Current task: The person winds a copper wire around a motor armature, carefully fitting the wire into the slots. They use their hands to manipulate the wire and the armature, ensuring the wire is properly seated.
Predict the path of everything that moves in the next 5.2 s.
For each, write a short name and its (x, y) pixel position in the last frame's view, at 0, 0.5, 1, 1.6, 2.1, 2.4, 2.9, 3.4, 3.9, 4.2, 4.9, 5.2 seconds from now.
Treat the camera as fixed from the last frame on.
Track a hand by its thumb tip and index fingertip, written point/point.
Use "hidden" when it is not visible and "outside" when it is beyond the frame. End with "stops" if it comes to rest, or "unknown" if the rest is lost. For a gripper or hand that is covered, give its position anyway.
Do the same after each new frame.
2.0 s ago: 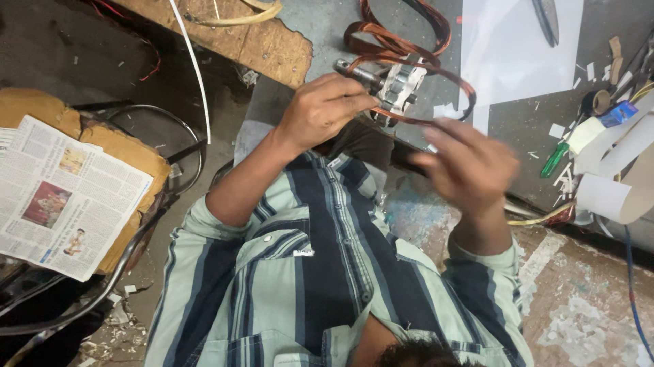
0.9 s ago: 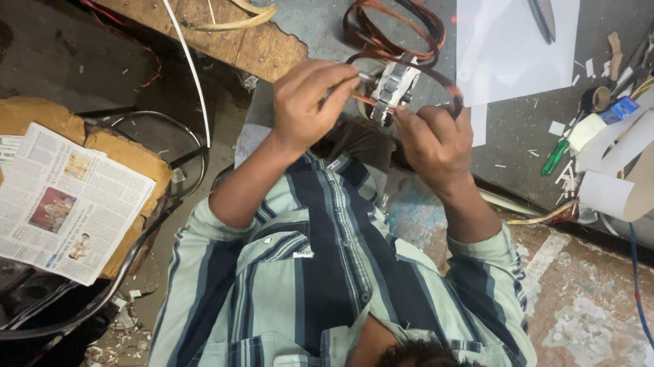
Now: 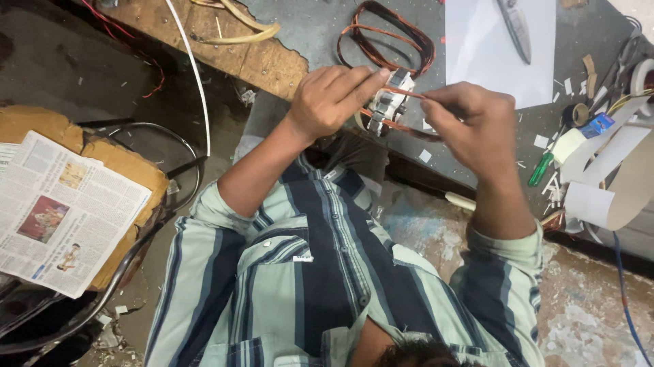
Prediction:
coiled copper wire: (396, 69) (390, 63) (393, 60) (378, 60) (381, 62) (381, 62) (391, 73) (396, 68) (382, 67) stops
left hand: (368, 94)/(388, 68) (371, 92)/(377, 80) (368, 126)/(382, 74) (419, 145)/(434, 98) (429, 138)/(443, 94) (424, 133)/(446, 98) (350, 105)/(363, 84) (356, 90)/(374, 79) (419, 186)/(432, 163) (388, 161)/(389, 154) (355, 120)/(368, 117) (351, 119)/(374, 110)
right hand: (424, 103)/(425, 96) (408, 114)/(410, 96) (400, 121)/(401, 99) (408, 140)/(416, 123) (474, 134)/(461, 126) (484, 128)/(475, 126) (477, 138)/(461, 139) (473, 142)/(456, 140) (414, 150)/(410, 122) (424, 126)/(422, 102) (391, 119)/(394, 115) (392, 117)/(391, 116)

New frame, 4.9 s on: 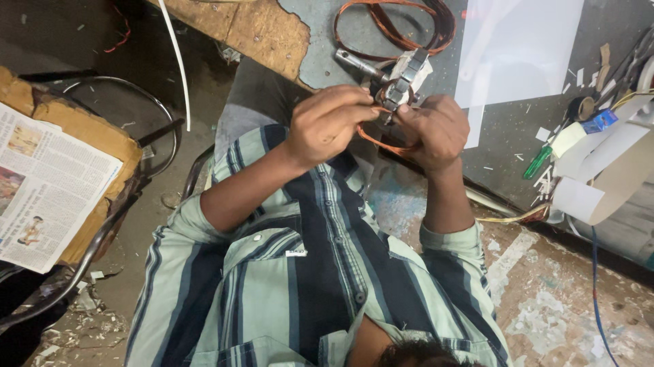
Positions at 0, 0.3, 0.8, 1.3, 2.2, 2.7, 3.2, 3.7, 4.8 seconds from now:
metal motor armature with shaft: (403, 84) (404, 80) (406, 84) (409, 78) (403, 88) (401, 86) (410, 76) (420, 65) (405, 89)
coiled copper wire: (396, 51) (396, 49) (403, 44) (408, 39) (409, 41) (408, 38) (406, 13) (414, 10) (416, 46)
left hand: (360, 110)/(376, 109) (354, 107)/(382, 100) (378, 81)/(393, 58) (379, 89)/(404, 65) (381, 85)/(393, 72) (386, 76)/(389, 67) (416, 105)/(450, 66) (421, 107)/(446, 73) (415, 120)/(431, 104)
right hand: (399, 111)/(404, 109) (400, 109)/(401, 110) (423, 104)/(423, 96) (407, 95)/(417, 85) (415, 95)/(421, 82) (415, 91)/(413, 82) (421, 104)/(412, 90) (439, 106)/(437, 94) (432, 147)/(439, 131)

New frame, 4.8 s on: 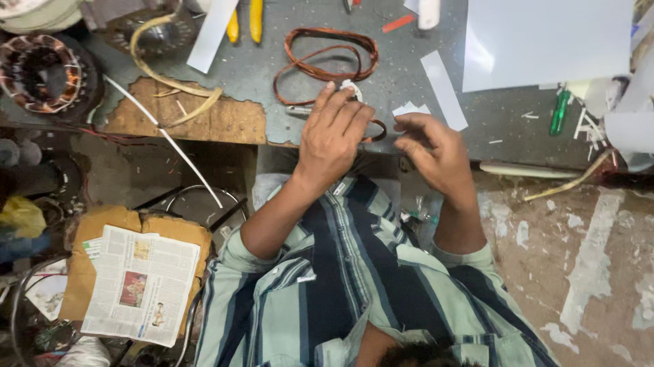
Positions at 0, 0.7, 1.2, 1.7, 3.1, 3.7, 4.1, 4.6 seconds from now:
metal motor armature with shaft: (347, 102) (345, 99) (338, 101) (337, 103) (333, 110) (332, 118) (335, 105) (335, 105)
coiled copper wire: (327, 69) (319, 67) (298, 76) (289, 77) (297, 79) (306, 84) (319, 63) (319, 63)
left hand: (363, 124)/(368, 105) (363, 122)/(365, 99) (357, 152)/(357, 144) (322, 145)/(322, 142) (319, 140)/(325, 130) (328, 123)/(318, 99) (299, 148)/(277, 116) (354, 182)/(354, 166)
right hand: (409, 137)/(408, 119) (368, 153)/(377, 119) (358, 128)/(357, 115) (346, 126)/(348, 124) (353, 140)/(355, 130) (365, 128)/(369, 126) (382, 151)/(384, 140) (375, 170)/(376, 163)

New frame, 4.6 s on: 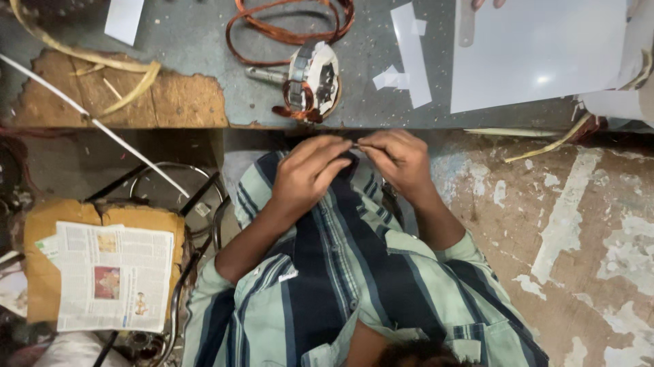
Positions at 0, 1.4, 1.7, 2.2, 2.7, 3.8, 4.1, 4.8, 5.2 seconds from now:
metal motor armature with shaft: (312, 81) (293, 79) (286, 77) (296, 80) (301, 76) (297, 86) (303, 83) (296, 84) (304, 81)
coiled copper wire: (290, 26) (264, 56) (258, 54) (268, 56) (268, 53) (263, 56) (265, 54) (253, 55) (261, 51)
small white insulation paper piece: (355, 146) (328, 97) (327, 92) hidden hidden hidden hidden hidden hidden
left hand: (340, 162)/(340, 144) (308, 89)/(305, 79) (309, 91)/(307, 80) (315, 91)/(314, 75) (319, 93)/(318, 76) (318, 95)/(319, 84) (315, 99)/(318, 87) (314, 85)/(313, 69) (319, 79)/(317, 67)
right hand: (363, 147)/(364, 139) (341, 97)/(333, 99) (345, 94)/(337, 97) (346, 94)/(345, 87) (336, 93)/(347, 71) (339, 99)/(340, 56) (353, 96)/(349, 57) (371, 87)/(369, 73) (354, 81)/(356, 69)

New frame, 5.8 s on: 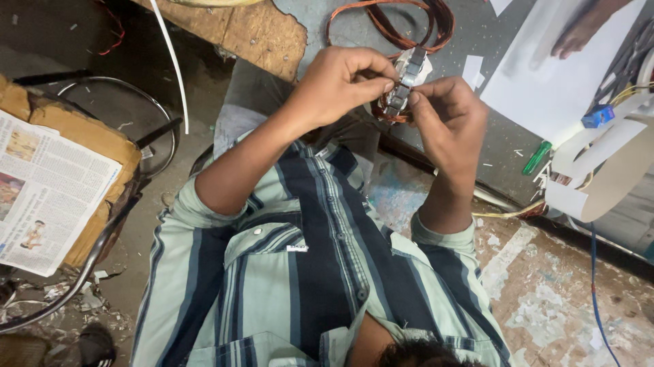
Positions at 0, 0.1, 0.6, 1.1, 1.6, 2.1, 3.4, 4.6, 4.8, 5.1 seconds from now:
coiled copper wire: (394, 39) (395, 40) (397, 35) (397, 30) (393, 28) (392, 24) (394, 34) (389, 36) (394, 35) (394, 31)
left hand: (388, 84)/(393, 75) (386, 86)/(391, 76) (383, 113)/(389, 98) (382, 95)/(384, 92) (380, 109)/(379, 98) (388, 96)/(384, 88) (390, 91)/(403, 69) (375, 81)/(381, 70) (354, 90)/(382, 84) (369, 121)/(378, 108)
right hand: (416, 96)/(421, 96) (417, 91)/(422, 94) (405, 131)/(426, 102) (381, 126)/(397, 102) (372, 138)/(394, 111) (362, 143)/(382, 119) (409, 96)/(416, 86) (406, 93)/(412, 88) (419, 108)/(416, 91) (392, 131)/(391, 112)

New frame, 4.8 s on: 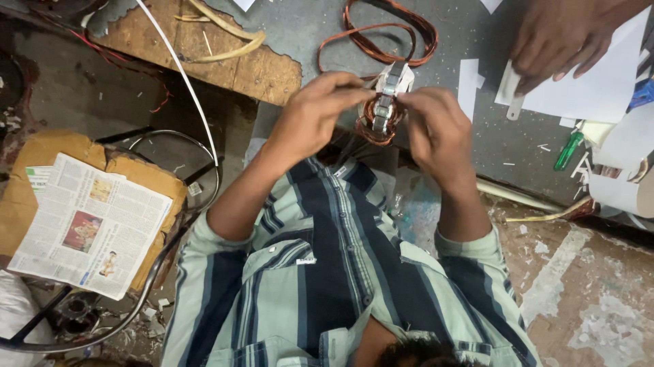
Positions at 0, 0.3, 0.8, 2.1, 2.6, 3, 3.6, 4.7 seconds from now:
metal motor armature with shaft: (388, 98) (389, 92) (391, 93) (390, 98) (395, 98) (395, 98) (395, 98) (402, 100)
small white insulation paper piece: hidden hidden hidden hidden (456, 124) (456, 124) (387, 160) (410, 109)
left hand: (349, 108)/(372, 98) (364, 133)/(368, 121) (371, 114)/(373, 99) (361, 113)/(378, 93) (343, 122)/(348, 93) (358, 145)/(363, 119) (379, 164)/(384, 148) (389, 128)/(388, 94)
right hand: (413, 115)/(404, 100) (391, 140)/(383, 122) (394, 113)/(399, 107) (395, 108)/(401, 101) (429, 143)/(436, 126) (434, 155)/(462, 131) (390, 176)/(391, 172) (418, 109)/(421, 103)

